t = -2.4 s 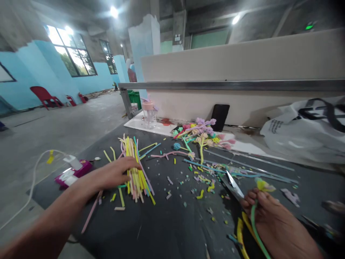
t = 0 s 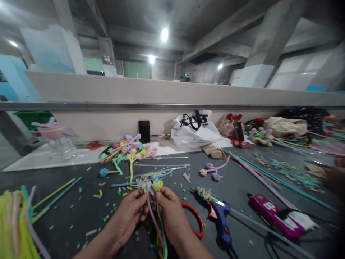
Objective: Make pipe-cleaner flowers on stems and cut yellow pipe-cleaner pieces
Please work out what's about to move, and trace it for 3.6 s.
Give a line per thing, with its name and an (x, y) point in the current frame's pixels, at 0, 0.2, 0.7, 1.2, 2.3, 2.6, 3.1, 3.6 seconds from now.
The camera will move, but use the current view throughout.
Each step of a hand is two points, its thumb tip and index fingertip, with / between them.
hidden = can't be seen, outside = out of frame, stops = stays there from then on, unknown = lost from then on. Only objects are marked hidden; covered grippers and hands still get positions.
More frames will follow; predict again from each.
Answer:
yellow flower on green stem: (158, 210) (155, 209) (154, 208) (155, 210) (153, 209) (150, 211) (103, 187) (92, 180)
pale flower on pink stem: (150, 209) (152, 206) (153, 209) (152, 212) (148, 214) (141, 223) (90, 202) (87, 189)
left hand: (151, 195)/(150, 195) (151, 197)/(153, 194) (151, 197)/(152, 193) (147, 192)/(150, 195) (148, 196)/(149, 195) (155, 203)/(152, 199) (115, 167)/(109, 170) (97, 169)/(97, 168)
right hand: (155, 192)/(155, 195) (153, 193)/(153, 196) (152, 196)/(152, 196) (154, 193)/(153, 197) (155, 192)/(154, 189) (151, 195)/(150, 190) (151, 194)/(150, 184) (152, 193)/(151, 183)

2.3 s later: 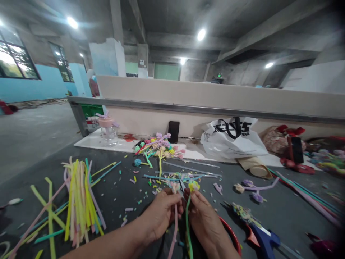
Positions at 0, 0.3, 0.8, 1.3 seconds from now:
yellow flower on green stem: (188, 211) (185, 212) (139, 176) (128, 168)
pale flower on pink stem: (176, 214) (169, 220) (127, 186) (122, 174)
left hand: (183, 197)/(183, 196) (190, 205)/(186, 201) (150, 160)/(145, 162) (133, 159)/(132, 158)
right hand: (191, 195)/(188, 192) (187, 196)/(185, 191) (187, 195)/(184, 185) (187, 195)/(184, 185)

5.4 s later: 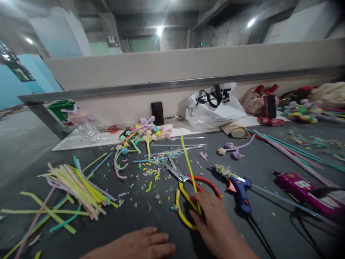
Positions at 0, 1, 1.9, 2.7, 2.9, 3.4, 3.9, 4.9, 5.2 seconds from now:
yellow pipe cleaner: (190, 169) (182, 168) (111, 211) (131, 200) (136, 175) (141, 173) (130, 206) (137, 153) (164, 140)
scissors with red and yellow handles: (187, 183) (187, 183) (187, 183) (196, 182) (182, 190) (174, 181) (170, 196) stops
left hand: outside (163, 175)/(171, 168) (157, 223)/(169, 209) (144, 175)/(146, 180) (141, 174)/(143, 175) (144, 174)/(146, 177) (145, 175)/(147, 180) (131, 167)/(141, 166) (153, 172)/(156, 167)
right hand: (198, 211)/(190, 200) (205, 205)/(198, 197) unknown

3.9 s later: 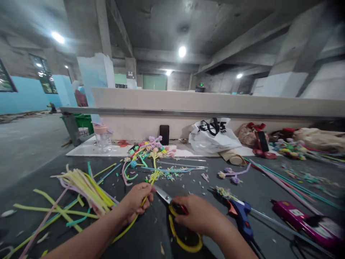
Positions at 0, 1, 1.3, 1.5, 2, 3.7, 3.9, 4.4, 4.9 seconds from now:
yellow pipe cleaner: (139, 213) (149, 164) (173, 155) (155, 149) (169, 154) (153, 181) (144, 182) (142, 172) (146, 168)
left hand: (154, 185)/(155, 191) (146, 173)/(152, 175) (162, 182)/(163, 179) (176, 177)/(174, 179) (176, 169)/(175, 172) (185, 177)/(186, 178) (184, 180)/(187, 180) (185, 176)/(185, 179) (184, 176)/(183, 180)
right hand: (180, 212)/(175, 205) (179, 174)/(179, 180) (171, 178)/(171, 187) (174, 177)/(174, 185) (177, 175)/(173, 182) (191, 171)/(190, 172) (191, 171)/(189, 172) (188, 172)/(188, 175) (186, 172)/(187, 177)

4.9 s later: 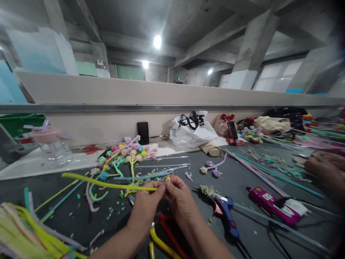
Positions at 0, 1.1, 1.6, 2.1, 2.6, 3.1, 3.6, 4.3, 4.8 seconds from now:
yellow pipe cleaner: (115, 186) (117, 186) (104, 216) (142, 161) (144, 159) (139, 155) (139, 159) (141, 185) (133, 196)
left hand: (166, 185)/(165, 189) (167, 186)/(166, 191) (164, 188)/(165, 190) (165, 192)/(163, 191) (161, 186)/(159, 187) (158, 181)/(157, 186) (151, 174)/(150, 177) (156, 184)/(160, 187) (161, 189)/(165, 193)
right hand: (167, 182)/(170, 186) (168, 181)/(166, 183) (166, 182)/(171, 191) (163, 203)/(170, 207) (161, 195)/(162, 202) (159, 189)/(160, 195) (163, 184)/(163, 189) (162, 189)/(163, 194) (170, 188)/(168, 192)

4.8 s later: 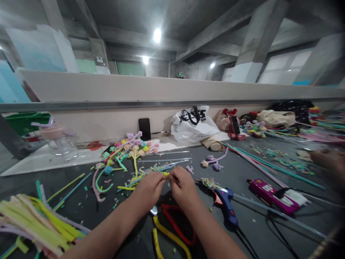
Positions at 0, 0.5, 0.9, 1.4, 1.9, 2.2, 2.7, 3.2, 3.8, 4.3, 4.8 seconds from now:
yellow pipe cleaner: (137, 187) (136, 189) (136, 193) (142, 185) (143, 185) (143, 197) (156, 167) (171, 179) (169, 177) (159, 204) (151, 199)
left hand: (164, 181)/(167, 185) (161, 178)/(165, 179) (163, 176)/(167, 177) (165, 173)/(163, 178) (165, 175)/(165, 171) (164, 183)/(169, 180) (159, 168)/(163, 169) (168, 190)/(169, 200) (171, 182)/(168, 193) (161, 170)/(156, 180) (143, 157)/(135, 168)
right hand: (172, 180)/(171, 184) (168, 175)/(169, 182) (167, 175)/(168, 180) (166, 177)/(168, 183) (167, 176)/(168, 179) (177, 169)/(180, 173) (177, 170)/(179, 175) (179, 170)/(178, 173) (174, 176)/(172, 180) (158, 184)/(161, 189) (150, 205)/(153, 204)

